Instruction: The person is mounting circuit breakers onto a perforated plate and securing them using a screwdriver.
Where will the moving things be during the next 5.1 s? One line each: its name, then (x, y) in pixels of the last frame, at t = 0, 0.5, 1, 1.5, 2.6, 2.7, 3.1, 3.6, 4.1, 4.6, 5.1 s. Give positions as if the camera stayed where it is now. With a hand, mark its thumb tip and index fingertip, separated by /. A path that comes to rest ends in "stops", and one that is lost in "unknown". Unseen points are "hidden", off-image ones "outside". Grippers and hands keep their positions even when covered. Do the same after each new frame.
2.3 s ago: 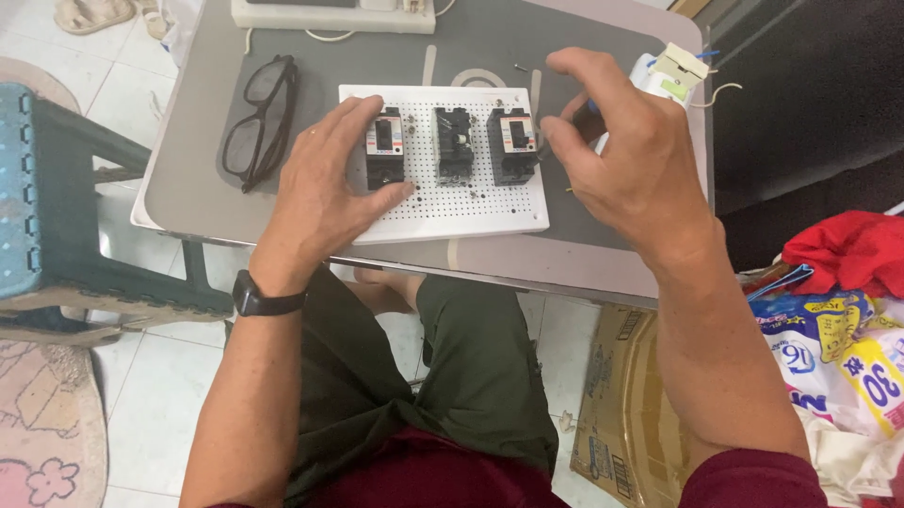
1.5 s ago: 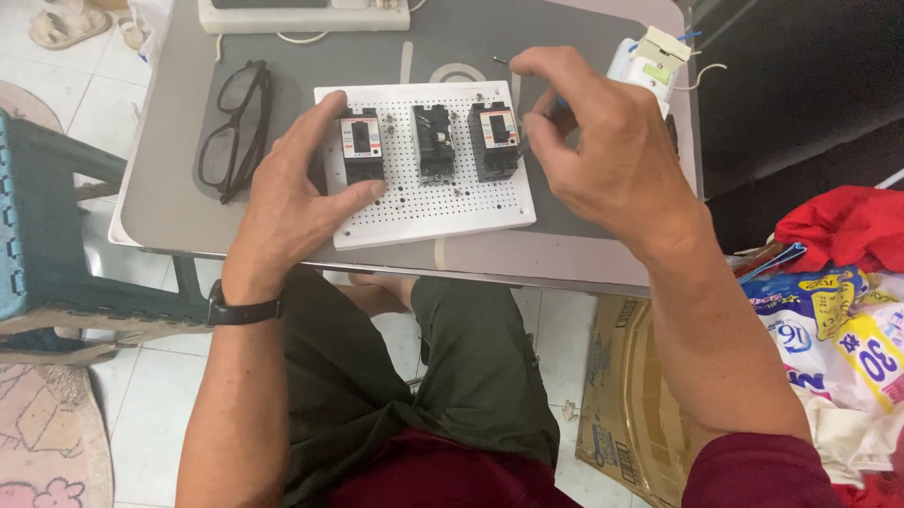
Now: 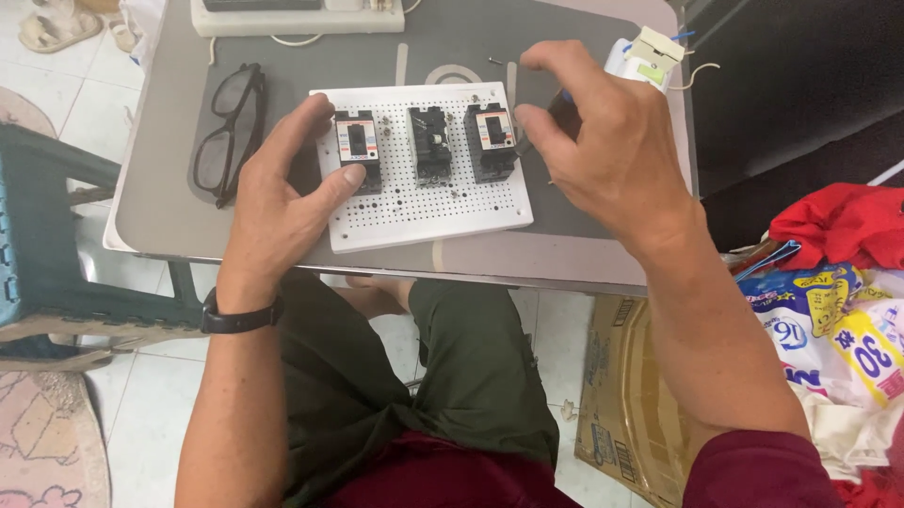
blue-handled screwdriver: (551, 114) (555, 114) (551, 117) (524, 146) (478, 161) (479, 159) stops
left hand: (357, 168)/(324, 99) (356, 170)/(331, 103) (356, 171)/(331, 108) (356, 168)/(331, 108) (375, 186)/(336, 105) (374, 189)/(337, 103) (374, 188)/(337, 105) (375, 189)/(341, 108) stops
right hand: (533, 112)/(533, 69) (549, 132)/(526, 59) (540, 120)/(524, 72) (489, 145)/(495, 100) (466, 128)/(460, 136) (482, 151)/(442, 116) (481, 152)/(439, 109) (475, 141)/(454, 117) (448, 149)/(454, 113) (449, 141)/(460, 124) (454, 143)/(446, 125)

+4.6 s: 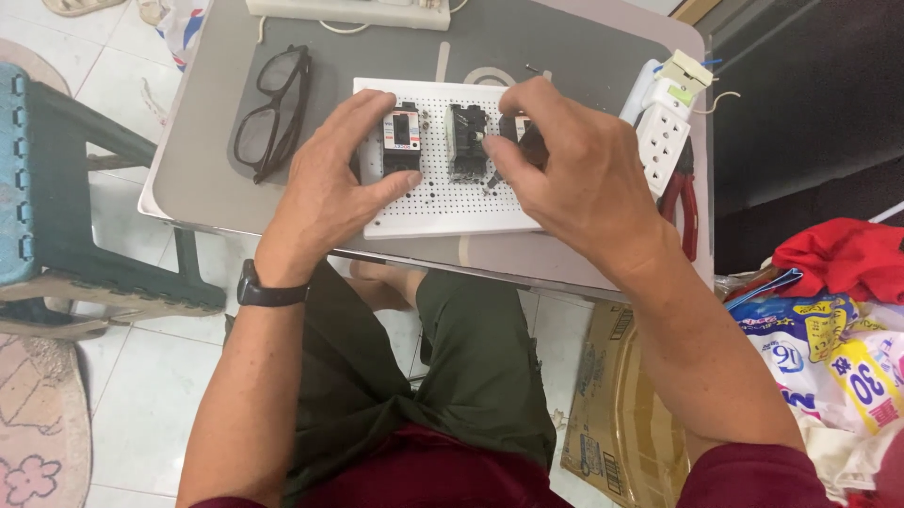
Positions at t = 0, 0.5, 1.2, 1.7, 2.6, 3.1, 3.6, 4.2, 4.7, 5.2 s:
right hand: (497, 136)/(513, 120) (503, 138)/(501, 120) (527, 143)/(511, 114) (532, 144)/(516, 116) (529, 150)/(504, 115) (529, 147)/(510, 101) (503, 146)/(510, 117) (516, 136)/(522, 113) (516, 136)/(517, 111) (502, 167)/(489, 113)

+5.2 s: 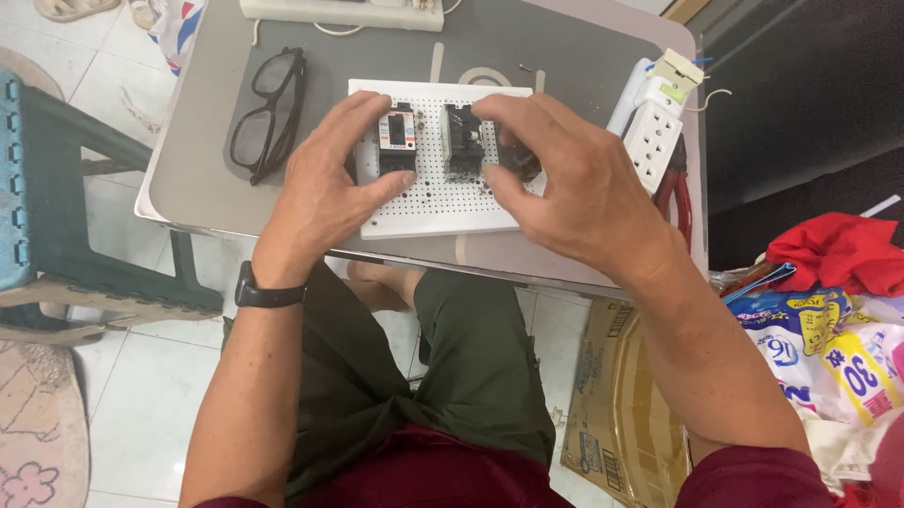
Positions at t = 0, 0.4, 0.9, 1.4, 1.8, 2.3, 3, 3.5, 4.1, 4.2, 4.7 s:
blue-handled screwdriver: (525, 158) (521, 149) (525, 144) (533, 141) (531, 146) (530, 148) (535, 147) (528, 152) (529, 149) (533, 149) (598, 127)
right hand: (496, 165)/(482, 111) (534, 158)/(489, 96) (528, 152)/(485, 82) (534, 150)/(505, 79) (532, 152)/(500, 89) (536, 158)/(494, 89) (528, 154)/(505, 91) (545, 164)/(496, 97) (538, 160)/(499, 99) (545, 164)/(503, 101) (603, 134)/(590, 64)

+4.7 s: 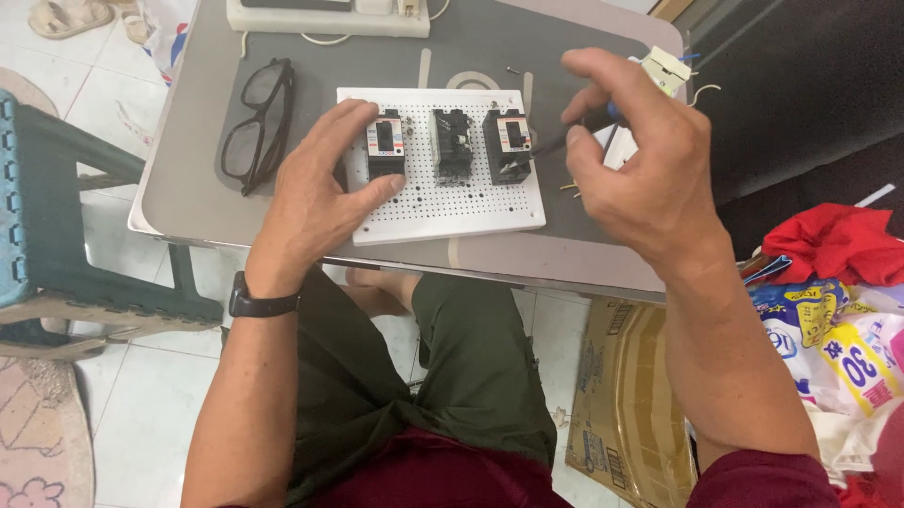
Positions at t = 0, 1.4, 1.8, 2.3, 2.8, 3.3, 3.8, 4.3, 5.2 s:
blue-handled screwdriver: (582, 128) (557, 124) (561, 121) (561, 117) (558, 122) (558, 125) (562, 125) stops
right hand: (588, 135)/(571, 67) (553, 108)/(546, 64) (568, 121)/(541, 66) (557, 112)/(544, 82) (536, 119)/(536, 77) (542, 114)/(541, 103) (561, 122)/(538, 89) (555, 116)/(532, 93) (557, 113)/(542, 90)

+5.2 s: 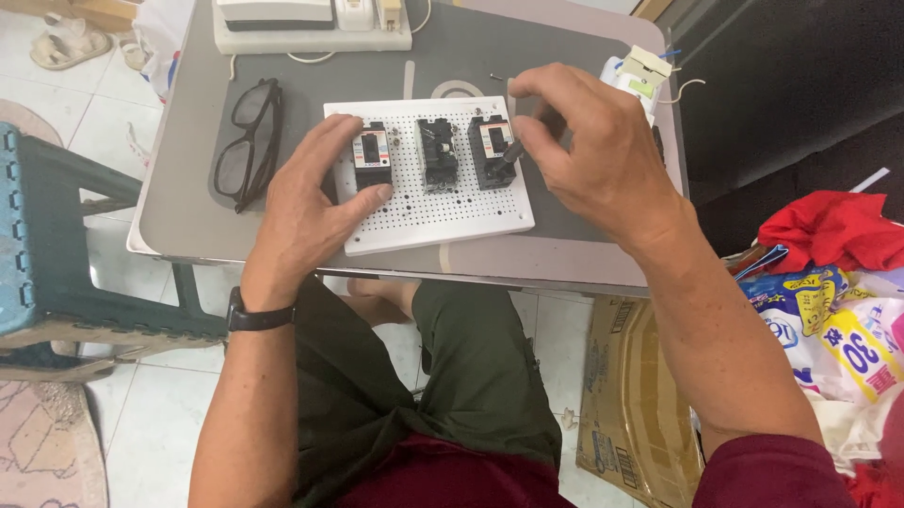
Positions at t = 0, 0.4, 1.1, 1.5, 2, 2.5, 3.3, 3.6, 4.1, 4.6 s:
blue-handled screwdriver: (541, 124) (544, 132) (544, 127) (524, 109) (546, 113) hidden hidden hidden (506, 90) (518, 106)
left hand: (386, 188)/(359, 122) (386, 189)/(361, 122) (398, 194)/(362, 111) (386, 198)/(369, 107) (395, 190)/(369, 100) (382, 191)/(355, 102) (414, 144)/(376, 74) (566, 63)/(579, 32) (506, 107)/(536, 35) (528, 127)/(551, 73)
right hand: (533, 117)/(517, 96) (539, 138)/(543, 133) (530, 141)/(539, 138) (512, 127)/(554, 122) (524, 135)/(580, 117) (497, 116)/(542, 125) (506, 120)/(506, 105) (524, 97)/(527, 91) (506, 210)/(462, 129) (485, 193)/(477, 150)

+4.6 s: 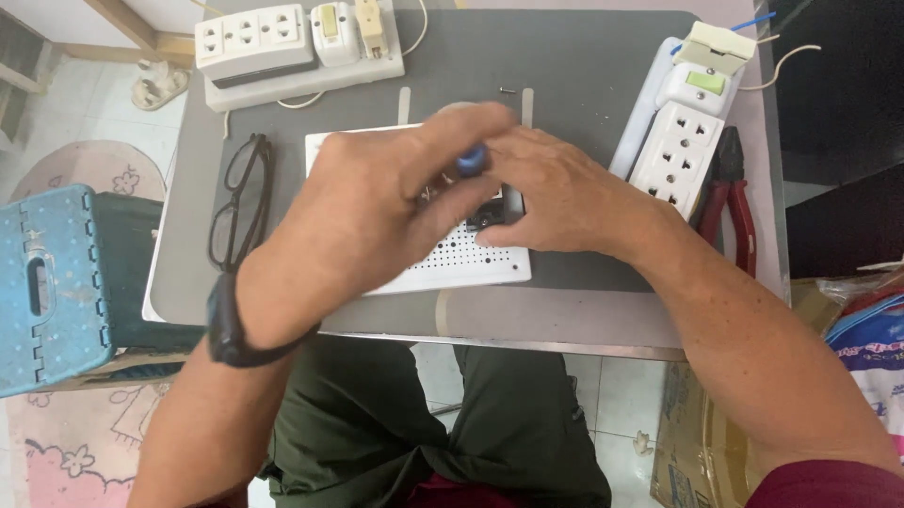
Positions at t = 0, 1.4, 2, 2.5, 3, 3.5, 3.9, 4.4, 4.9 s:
left hand: (492, 184)/(505, 121) (454, 165)/(462, 185) (474, 141)/(456, 171) (499, 132)/(436, 172) (498, 131)/(460, 158) (484, 128)/(460, 156) (491, 133)/(482, 151) (495, 143)/(498, 150) (516, 154)/(521, 146)
right hand: (482, 235)/(468, 187) (479, 233)/(485, 198) (480, 235)/(486, 196) (480, 234)/(467, 192) (479, 233)/(490, 198) (479, 235)/(476, 191) (478, 238)/(476, 194) (478, 238)/(482, 199) (479, 234)/(491, 212)

